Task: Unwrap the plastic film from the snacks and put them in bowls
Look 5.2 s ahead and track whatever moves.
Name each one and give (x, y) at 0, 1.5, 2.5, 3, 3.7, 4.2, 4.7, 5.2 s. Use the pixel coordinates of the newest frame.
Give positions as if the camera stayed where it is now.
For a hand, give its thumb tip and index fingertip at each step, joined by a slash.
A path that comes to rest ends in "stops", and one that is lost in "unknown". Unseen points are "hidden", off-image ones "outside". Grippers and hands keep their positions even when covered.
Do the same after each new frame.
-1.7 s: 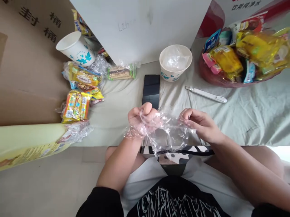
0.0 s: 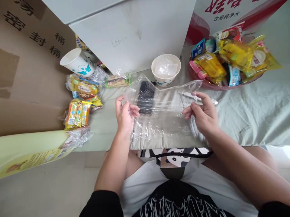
clear plastic film: (161, 110) (159, 116) (161, 116) (162, 117) (162, 118) (162, 118) (157, 121) (160, 122)
left hand: (130, 99)/(125, 99) (138, 104)/(135, 103) (137, 106)/(137, 106) (137, 105)/(135, 104) (141, 109)/(137, 102) (140, 106)/(138, 109) (129, 107)/(125, 115) (134, 105)/(133, 113)
right hand: (188, 102)/(190, 95) (181, 107)/(181, 110) (185, 106)/(185, 110) (189, 107)/(187, 109) (187, 106)/(186, 108) (188, 106)/(186, 108) (179, 120)/(181, 124) (185, 117)/(186, 122)

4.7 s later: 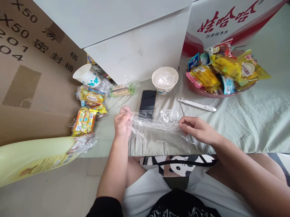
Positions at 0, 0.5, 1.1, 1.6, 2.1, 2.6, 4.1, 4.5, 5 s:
clear plastic film: (159, 128) (161, 128) (162, 128) (163, 126) (162, 128) (162, 126) (163, 128) (162, 128) (165, 126)
left hand: (132, 114)/(129, 122) (137, 113)/(136, 120) (136, 111)/(137, 120) (136, 110)/(138, 118) (134, 109)/(136, 120) (135, 109)/(139, 114) (142, 112)/(139, 115) (141, 112)/(138, 114) (146, 115)/(145, 110)
right hand: (179, 127)/(181, 131) (184, 124)/(186, 129) (186, 116)/(187, 120) (186, 116)/(186, 120) (185, 117)/(186, 121) (184, 117)/(186, 121) (183, 116)/(186, 120) (184, 116)/(186, 120) (186, 115)/(187, 115)

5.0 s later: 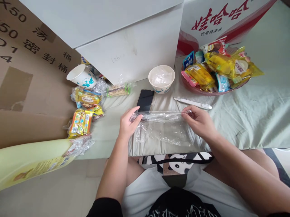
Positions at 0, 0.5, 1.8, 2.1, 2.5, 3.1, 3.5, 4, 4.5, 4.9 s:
clear plastic film: (161, 125) (162, 132) (163, 121) (163, 121) (163, 126) (163, 126) (161, 128) (163, 129) (164, 129) (164, 134)
left hand: (142, 115)/(141, 110) (141, 121)/(139, 128) (164, 126)/(162, 125) (162, 128)/(156, 128) (165, 128)/(161, 129) (162, 124)/(159, 125) (165, 127)/(162, 129) (165, 128)/(161, 128) (159, 123)/(157, 125) (154, 127)/(160, 125)
right hand: (182, 114)/(182, 114) (188, 116)/(183, 114) (169, 131)/(163, 132) (167, 130)/(177, 132) (166, 131)/(175, 134) (169, 130)/(174, 134) (168, 129)/(174, 135) (169, 129)/(167, 123) (172, 124)/(171, 126) (179, 123)/(178, 125)

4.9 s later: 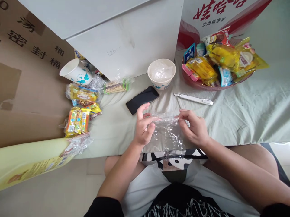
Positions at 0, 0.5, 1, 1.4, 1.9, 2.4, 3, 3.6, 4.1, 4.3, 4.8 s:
clear plastic film: (165, 131) (161, 129) (164, 128) (163, 126) (162, 125) (163, 126) (164, 130) (163, 121) (167, 125) (169, 126) (160, 113)
left hand: (154, 124)/(160, 122) (151, 113)/(155, 117) (164, 122)/(163, 121) (159, 119)/(159, 117) (157, 119)/(156, 116) (157, 118)/(156, 117) (156, 121)/(155, 121) (153, 120)/(154, 115) (169, 129)/(170, 123) (166, 126)/(164, 129) (164, 114)/(158, 116)
right hand: (180, 119)/(178, 121) (168, 126)/(171, 121) (168, 127)/(171, 125) (171, 123)/(172, 123) (167, 128)/(170, 123) (170, 123)/(170, 121) (174, 124)/(169, 125) (171, 123)/(171, 114) (168, 130)/(169, 131) (170, 130)/(168, 121) (192, 111)/(194, 110)

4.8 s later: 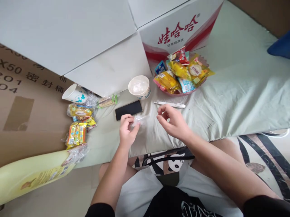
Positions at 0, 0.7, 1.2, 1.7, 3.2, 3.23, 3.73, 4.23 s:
clear plastic film: (138, 121) (137, 80) hidden hidden hidden hidden hidden hidden
white paper bowl with plastic inside: (139, 87) (139, 87) (139, 87) (139, 87) (171, 59) (177, 55) (250, 13) (251, 5)
red basket of snacks: (181, 76) (181, 76) (181, 76) (186, 69) (231, 69) (237, 69) (281, 64) (258, 41)
left hand: (141, 121)/(137, 123) (137, 85)/(138, 83) (145, 78)/(148, 78) (180, 85)/(180, 69) (166, 70)/(164, 70) (171, 68)/(168, 68) (223, 37)/(223, 30) (186, 76)/(186, 70)
right hand: (158, 117)/(159, 116) (199, 87)/(201, 88) (195, 91)/(199, 90) (186, 94)/(188, 93) (226, 88)/(237, 91) (232, 88)/(243, 92) (277, 82)/(281, 90) (242, 64)/(251, 67)

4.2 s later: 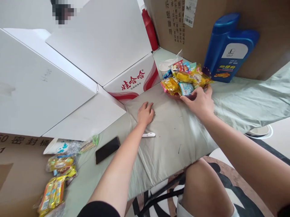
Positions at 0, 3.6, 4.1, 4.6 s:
red basket of snacks: (186, 81) hidden hidden (123, 101)
empty paper bowl with blue leaf print: (58, 147) hidden (40, 169) (148, 129)
clear plastic container: hidden hidden (45, 163) (135, 122)
left hand: (152, 109)/(152, 104) (89, 198)/(85, 207) (105, 178)/(107, 181) (110, 170)/(112, 174)

